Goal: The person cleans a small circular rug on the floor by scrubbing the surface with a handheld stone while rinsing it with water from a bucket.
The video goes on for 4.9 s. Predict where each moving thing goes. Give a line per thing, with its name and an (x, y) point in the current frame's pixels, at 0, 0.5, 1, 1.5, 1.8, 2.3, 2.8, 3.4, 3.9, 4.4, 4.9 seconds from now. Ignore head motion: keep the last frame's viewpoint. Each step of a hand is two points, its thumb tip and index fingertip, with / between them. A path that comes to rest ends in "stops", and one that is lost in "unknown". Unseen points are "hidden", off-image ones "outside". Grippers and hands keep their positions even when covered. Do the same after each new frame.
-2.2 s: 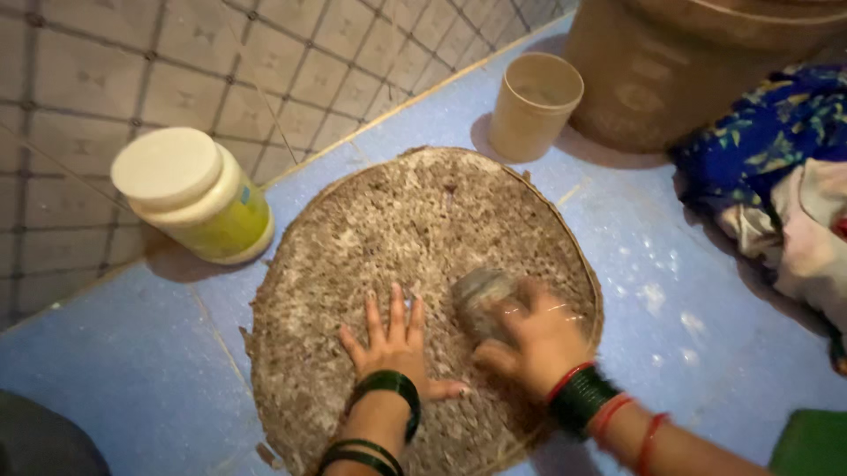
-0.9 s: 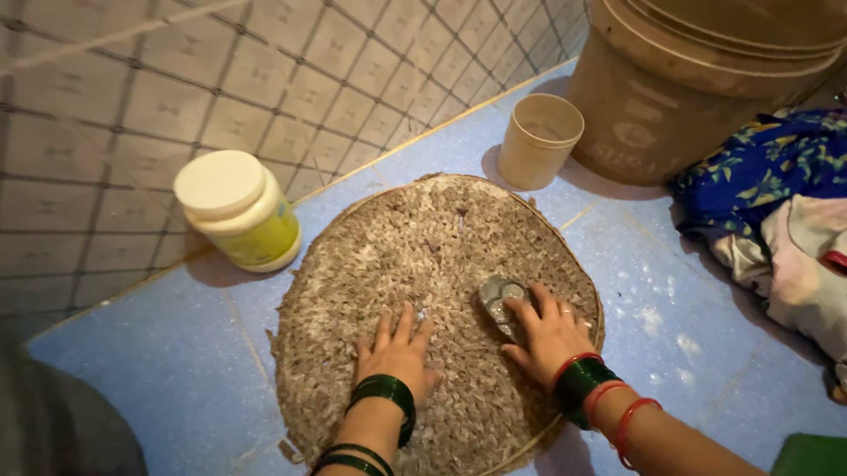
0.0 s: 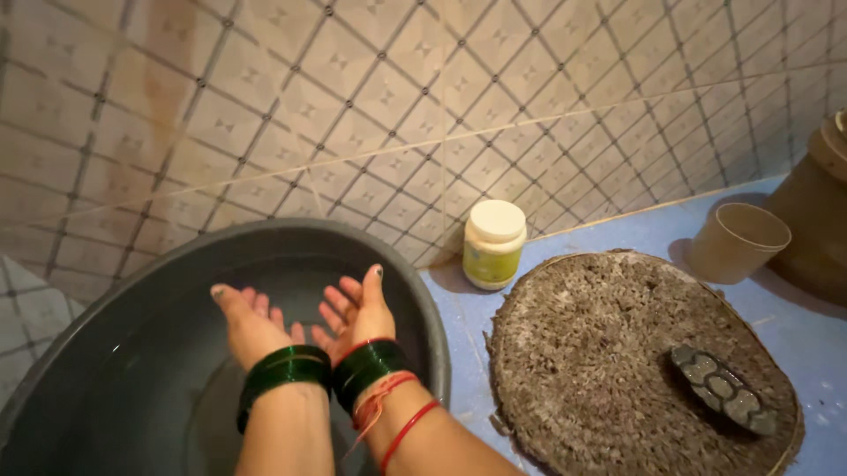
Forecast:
round brown woven rug: (635, 366) (635, 366) (635, 366) (635, 366) (635, 366) (530, 316) (512, 321) (514, 323) (514, 324) (513, 320) (517, 318)
grey oval scrubber: (720, 390) (720, 390) (720, 390) (720, 390) (720, 390) (602, 301) (649, 281) (658, 282) (631, 267) (610, 273) (571, 291)
left hand: (212, 288)/(249, 282) (149, 328)/(249, 280) (254, 161)/(365, 134) (579, 111)/(623, 116) (614, 119)/(629, 135) (546, 346)/(519, 292) (535, 352)/(503, 304) (535, 356)/(493, 305) (534, 362)/(488, 307) (531, 358)/(489, 302) (529, 348)/(491, 298)
right hand: (378, 269)/(341, 277) (364, 280)/(297, 285) (515, 169)/(415, 151) (844, 108)/(676, 122) (781, 130)/(668, 151) (565, 336)/(562, 289) (619, 300)/(629, 267) (637, 294)/(656, 272) (615, 285)/(629, 261) (598, 298)/(604, 270) (561, 329)/(559, 292)

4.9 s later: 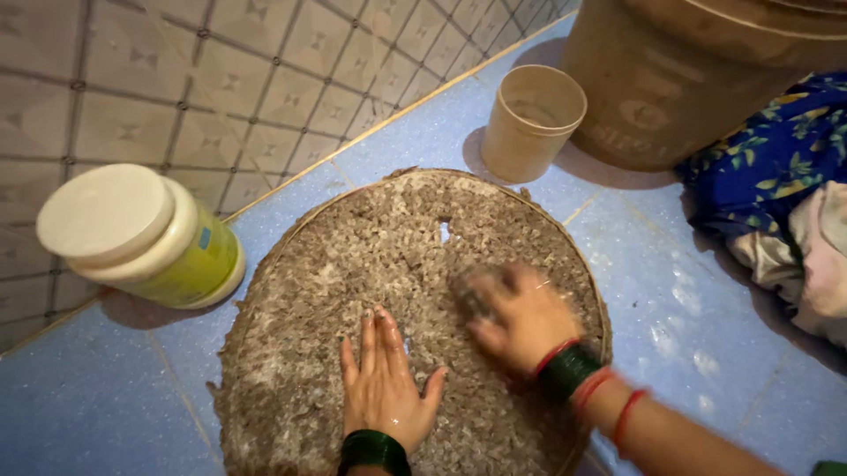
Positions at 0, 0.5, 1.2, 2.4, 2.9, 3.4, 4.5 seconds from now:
round brown woven rug: (413, 344) (416, 344) (415, 361) (421, 359) (425, 361) (422, 355) (408, 355)
grey oval scrubber: (484, 296) (455, 337) (499, 339) (437, 351) (395, 385) (401, 360) (546, 289)
left hand: (439, 367)/(382, 304) (435, 381)/(390, 312) (471, 401)/(420, 335) (469, 395)/(387, 334) (341, 380)/(303, 337) (343, 384)/(307, 339) (410, 383)/(359, 350)
right hand: (480, 331)/(474, 279) (457, 377)/(445, 320) (490, 376)/(495, 323) (443, 382)/(436, 325) (404, 418)/(383, 355) (414, 406)/(389, 353) (539, 329)/(542, 269)

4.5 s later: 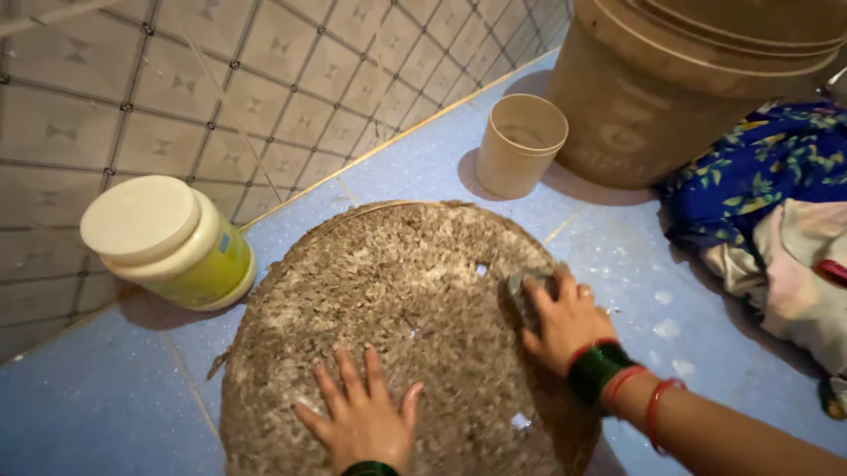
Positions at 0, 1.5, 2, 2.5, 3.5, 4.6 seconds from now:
round brown woven rug: (408, 361) (387, 379) (387, 369) (387, 365) (387, 369) (416, 386)
grey oval scrubber: (535, 300) (509, 292) (497, 255) (496, 222) (493, 296) (429, 382)
left hand: (409, 388)/(361, 358) (407, 385)/(379, 346) (406, 382)/(377, 341) (408, 384)/(378, 341) (405, 382)/(379, 341) (392, 386)/(361, 341)
right hand: (529, 337)/(531, 282) (499, 319)/(498, 267) (484, 279)/(491, 238) (478, 249)/(487, 208) (491, 329)/(487, 283) (437, 420)/(427, 363)

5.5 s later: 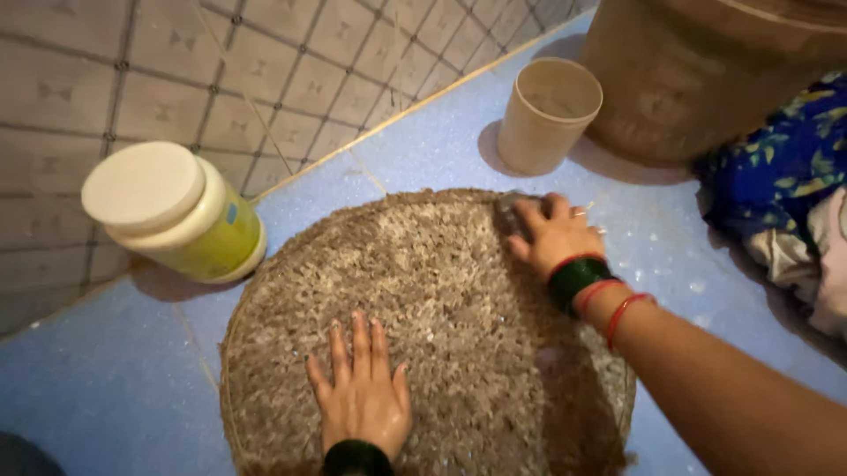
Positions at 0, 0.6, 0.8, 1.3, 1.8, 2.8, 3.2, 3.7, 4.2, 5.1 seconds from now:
grey oval scrubber: (527, 222) (519, 219) (509, 239) (593, 242) (570, 278) (519, 258) (554, 313) (467, 325) (556, 267) (453, 305)
left hand: (401, 368)/(376, 319) (402, 371)/(373, 319) (403, 374)/(376, 323) (399, 374)/(373, 326) (395, 374)/(367, 324) (407, 372)/(364, 330) (401, 351)/(358, 302) (404, 359)/(375, 319) (403, 369)/(374, 328) (400, 365)/(374, 320)
right hand: (512, 241)/(517, 202) (510, 237)/(513, 194) (499, 260)/(509, 215) (568, 261)/(580, 221) (562, 303)/(570, 262) (524, 301)/(505, 251) (553, 359)/(535, 300) (476, 366)/(467, 306) (538, 294)/(553, 251) (456, 341)/(452, 297)

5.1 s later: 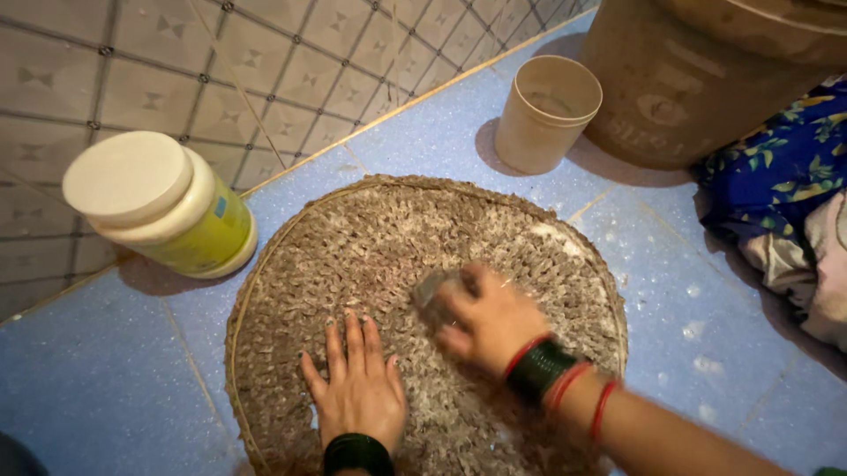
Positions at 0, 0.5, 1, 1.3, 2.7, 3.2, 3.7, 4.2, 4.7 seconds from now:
grey oval scrubber: (446, 300) (408, 339) (454, 274) (531, 224) (593, 261) (527, 300) (542, 269) (557, 377) (483, 327)
left hand: (392, 361)/(366, 315) (392, 364)/(365, 317) (394, 363)/(368, 319) (391, 361)/(365, 317) (387, 364)/(364, 320) (390, 363)/(365, 318) (428, 383)/(359, 358) (399, 380)/(369, 323) (401, 373)/(370, 332)
right hand: (449, 337)/(445, 292) (423, 373)/(405, 319) (454, 318)/(450, 268) (518, 244)/(525, 202) (576, 281)/(593, 240) (530, 338)/(529, 298) (542, 311)/(525, 256) (576, 423)/(544, 371) (488, 372)/(486, 306)

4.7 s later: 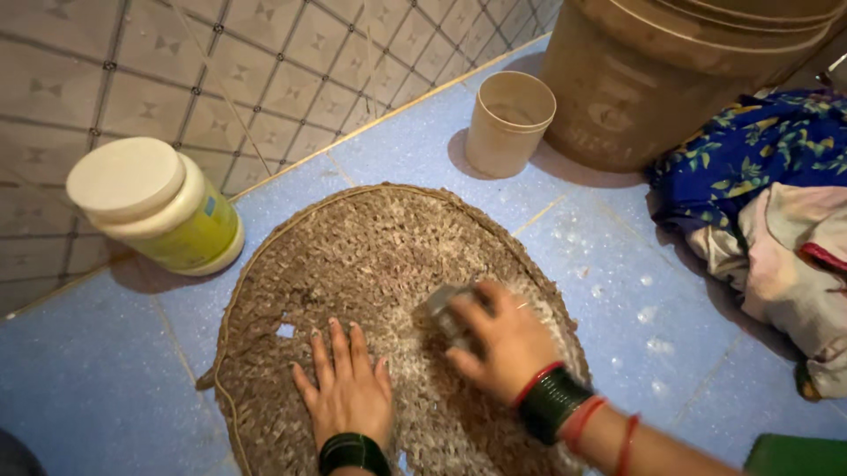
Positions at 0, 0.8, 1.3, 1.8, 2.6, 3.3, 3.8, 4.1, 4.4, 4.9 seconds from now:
round brown woven rug: (400, 341) (407, 336) (411, 336) (410, 337) (408, 337) (407, 338) (407, 338) (410, 340) (406, 341) (416, 363)
grey oval scrubber: (455, 316) (404, 339) (417, 326) (505, 247) (412, 356) (449, 337) (448, 357) (551, 272) (492, 273) (504, 392)
left hand: (381, 364)/(352, 327) (379, 369)/(356, 324) (384, 365)/(357, 324) (385, 365)/(358, 322) (383, 365)/(357, 324) (381, 366)/(356, 325) (380, 366)/(354, 326) (379, 363)/(355, 323) (380, 383)/(348, 343) (369, 385)/(344, 323)
right hand: (461, 357)/(458, 296) (419, 383)/(399, 332) (427, 366)/(413, 313) (495, 268)/(506, 228) (434, 399)/(405, 345) (468, 381)/(448, 329) (475, 404)/(446, 342) (536, 305)/(538, 256) (495, 316)/(485, 268) (514, 450)/(492, 388)

